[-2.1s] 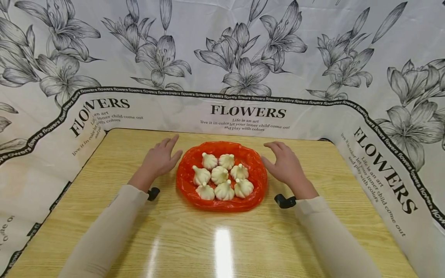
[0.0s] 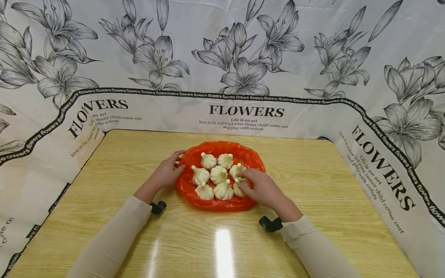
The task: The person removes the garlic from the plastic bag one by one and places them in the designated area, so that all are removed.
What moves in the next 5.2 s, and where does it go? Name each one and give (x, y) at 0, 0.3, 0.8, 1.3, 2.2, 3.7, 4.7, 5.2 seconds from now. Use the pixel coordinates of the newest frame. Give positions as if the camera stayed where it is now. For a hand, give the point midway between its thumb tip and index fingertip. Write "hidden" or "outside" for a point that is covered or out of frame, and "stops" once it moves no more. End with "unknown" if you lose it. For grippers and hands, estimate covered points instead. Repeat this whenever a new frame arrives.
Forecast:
white garlic bulb: (241, 188) (241, 188) (239, 188) (239, 188) (241, 179) (265, 167) (283, 165) (289, 163)
right hand: (244, 181) (244, 181) (243, 182) (243, 182) (251, 173) (278, 159) (294, 155) (300, 154)

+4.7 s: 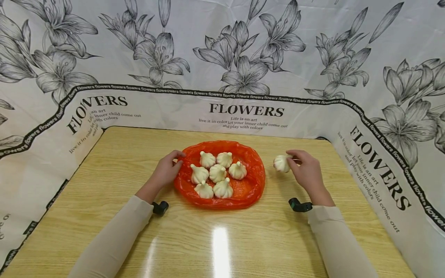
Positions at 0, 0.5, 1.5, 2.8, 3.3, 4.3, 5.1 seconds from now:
white garlic bulb: (282, 164) (288, 163) (291, 162) stops
right hand: (294, 155) (299, 154) (302, 152) (295, 148) (277, 147) (252, 156) (243, 162)

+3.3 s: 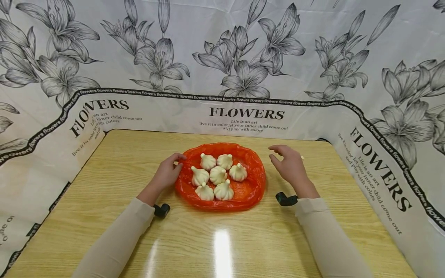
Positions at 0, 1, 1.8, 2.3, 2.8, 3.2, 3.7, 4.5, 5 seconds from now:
white garlic bulb: (238, 173) (238, 173) (238, 173) (236, 174) (236, 174) (239, 172) (249, 167) (269, 161) (285, 162)
right hand: (276, 151) (251, 160) (242, 166) (243, 168) (245, 167) (249, 165) (260, 159) (282, 154) (299, 154)

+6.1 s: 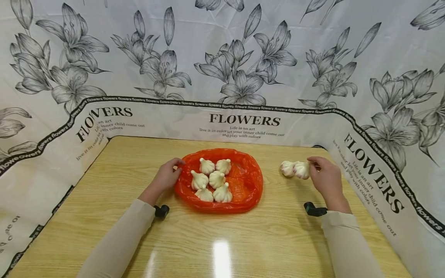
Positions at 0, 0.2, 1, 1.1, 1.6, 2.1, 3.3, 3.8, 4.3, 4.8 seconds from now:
right hand: (315, 160) (318, 161) (319, 164) (319, 163) (319, 163) (318, 164) (304, 160) (291, 161) (280, 164) (267, 170)

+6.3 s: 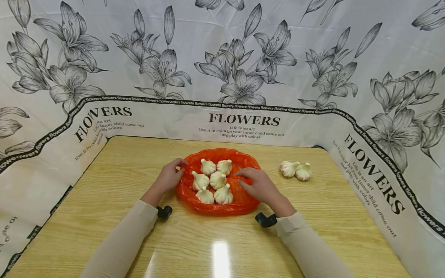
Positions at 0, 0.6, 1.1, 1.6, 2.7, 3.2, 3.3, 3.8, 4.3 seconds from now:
white garlic bulb: (224, 195) (224, 195) (222, 196) (223, 195) (230, 189) (237, 182) (239, 182) (247, 176) (254, 171)
right hand: (243, 179) (234, 184) (231, 188) (232, 188) (239, 181) (247, 175) (248, 174) (256, 169) (265, 163)

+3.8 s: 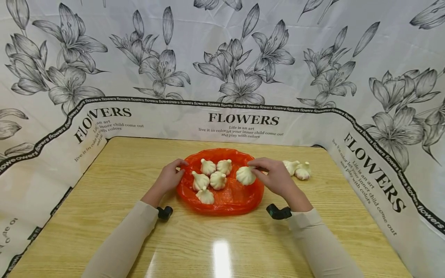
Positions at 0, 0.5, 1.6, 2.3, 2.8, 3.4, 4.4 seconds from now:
white garlic bulb: (246, 175) (254, 171) (269, 166) (274, 167) (277, 171) (277, 173) (277, 176)
right hand: (256, 168) (264, 163) (282, 158) (287, 159) (288, 161) (288, 163) (288, 166)

